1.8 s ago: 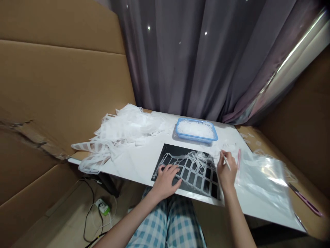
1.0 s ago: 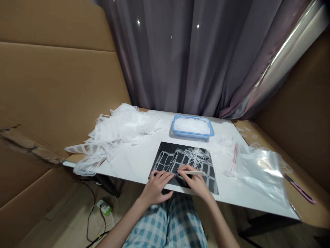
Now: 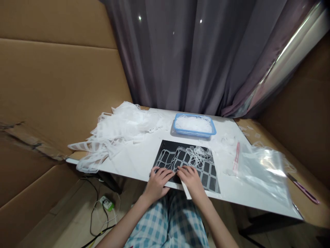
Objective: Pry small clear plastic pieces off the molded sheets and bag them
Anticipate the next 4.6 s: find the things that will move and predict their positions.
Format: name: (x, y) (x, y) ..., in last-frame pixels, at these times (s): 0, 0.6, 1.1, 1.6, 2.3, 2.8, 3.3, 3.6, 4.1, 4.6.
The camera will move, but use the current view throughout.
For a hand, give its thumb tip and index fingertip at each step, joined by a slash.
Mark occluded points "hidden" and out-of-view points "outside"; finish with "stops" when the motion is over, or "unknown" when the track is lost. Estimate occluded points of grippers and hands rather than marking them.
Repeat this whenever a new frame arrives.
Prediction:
white pen-shaped pry tool: (185, 187) (224, 167) (200, 163) (190, 175) (196, 171) (202, 164) (196, 163) (192, 164) (193, 169) (216, 164)
left hand: (168, 183)/(175, 174) (167, 182)/(175, 174) (185, 186)/(184, 165) (187, 179)/(186, 166) stops
right hand: (180, 176)/(176, 174) (215, 157)/(213, 154) (190, 160)/(188, 162) (187, 168)/(182, 165) (192, 167)/(188, 159) (191, 159)/(192, 164) (187, 160)/(188, 165) (186, 161)/(186, 165) (185, 164)/(184, 166) (207, 156)/(206, 152)

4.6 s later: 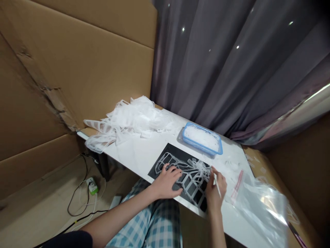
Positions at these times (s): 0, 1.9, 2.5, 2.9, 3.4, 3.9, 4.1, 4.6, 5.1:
white pen-shaped pry tool: (217, 185) (200, 192) (189, 190) (178, 199) (192, 201) (188, 203) (186, 203) (236, 207) (206, 203)
left hand: (183, 191)/(184, 176) (203, 239)/(209, 242) (168, 197)/(176, 182) (162, 189)/(174, 182) (173, 192)/(175, 179) (175, 180)/(174, 185) (173, 182)/(173, 185) (171, 181)/(171, 184) (179, 183)/(174, 182)
right hand: (211, 173)/(210, 169) (188, 183)/(186, 185) (180, 183)/(178, 184) (177, 187)/(175, 181) (182, 187)/(179, 184) (179, 187)/(177, 184) (181, 186)/(180, 181) (226, 190)/(225, 186) (194, 190)/(190, 190)

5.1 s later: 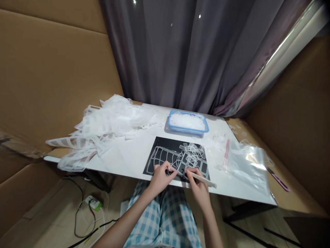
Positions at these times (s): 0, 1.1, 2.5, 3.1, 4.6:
white pen-shaped pry tool: (202, 179) (192, 183) (217, 171) (198, 164) (194, 167)
left hand: (175, 171)/(170, 172) (174, 171)/(169, 173) (177, 167)/(174, 159) (178, 160)/(177, 162) (178, 159)/(177, 162)
right hand: (189, 172)/(186, 173) (181, 176)/(178, 176) (204, 160)/(201, 159) (189, 160)/(187, 163) (184, 163)/(183, 167)

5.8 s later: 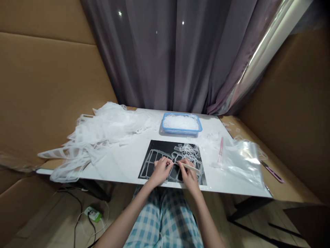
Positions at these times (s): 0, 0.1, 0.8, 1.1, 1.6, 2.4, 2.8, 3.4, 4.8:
white pen-shaped pry tool: (189, 167) (190, 166) (189, 167) (187, 169) (189, 168) (211, 163) (219, 147) (193, 166) (215, 160)
right hand: (180, 163)/(178, 166) (181, 163)/(178, 167) (179, 164)/(178, 167) (177, 165)/(175, 167) (180, 164)/(177, 166) (200, 154)/(198, 156) (209, 143)/(208, 146) (183, 164)/(182, 168) (206, 156)/(205, 156)

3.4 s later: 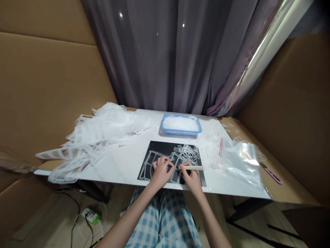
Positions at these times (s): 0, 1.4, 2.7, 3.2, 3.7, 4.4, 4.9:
white pen-shaped pry tool: (192, 167) (214, 162) (185, 193) (187, 189) (181, 192) (193, 186) (193, 185)
left hand: (173, 166)/(173, 168) (170, 166)/(171, 167) (168, 183)/(174, 179) (168, 182)/(174, 179) (169, 183)/(174, 179) (173, 176)/(174, 174) (172, 176)/(173, 178)
right hand: (182, 165)/(181, 169) (206, 157)/(204, 157) (176, 183)/(173, 183) (178, 182)/(175, 182) (179, 180)/(174, 176) (181, 179)/(177, 180) (180, 179)/(176, 179)

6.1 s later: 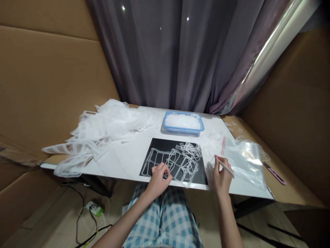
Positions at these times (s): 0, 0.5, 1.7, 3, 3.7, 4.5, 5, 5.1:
white pen-shaped pry tool: (225, 167) (196, 176) (199, 171) (196, 177) (196, 175) (190, 181) (215, 167) (221, 162)
left hand: (168, 174)/(169, 176) (177, 165)/(177, 164) (180, 165)/(179, 167) (181, 166)/(180, 169) (179, 167)/(178, 170) (180, 167)/(179, 171) (176, 166)/(176, 169) (176, 166)/(176, 169)
right hand: (215, 159)/(213, 158) (186, 172)/(183, 171) (189, 167)/(186, 169) (185, 170)/(182, 169) (185, 170)/(183, 170) (183, 171)/(181, 171) (207, 160)/(204, 159) (215, 156)/(212, 156)

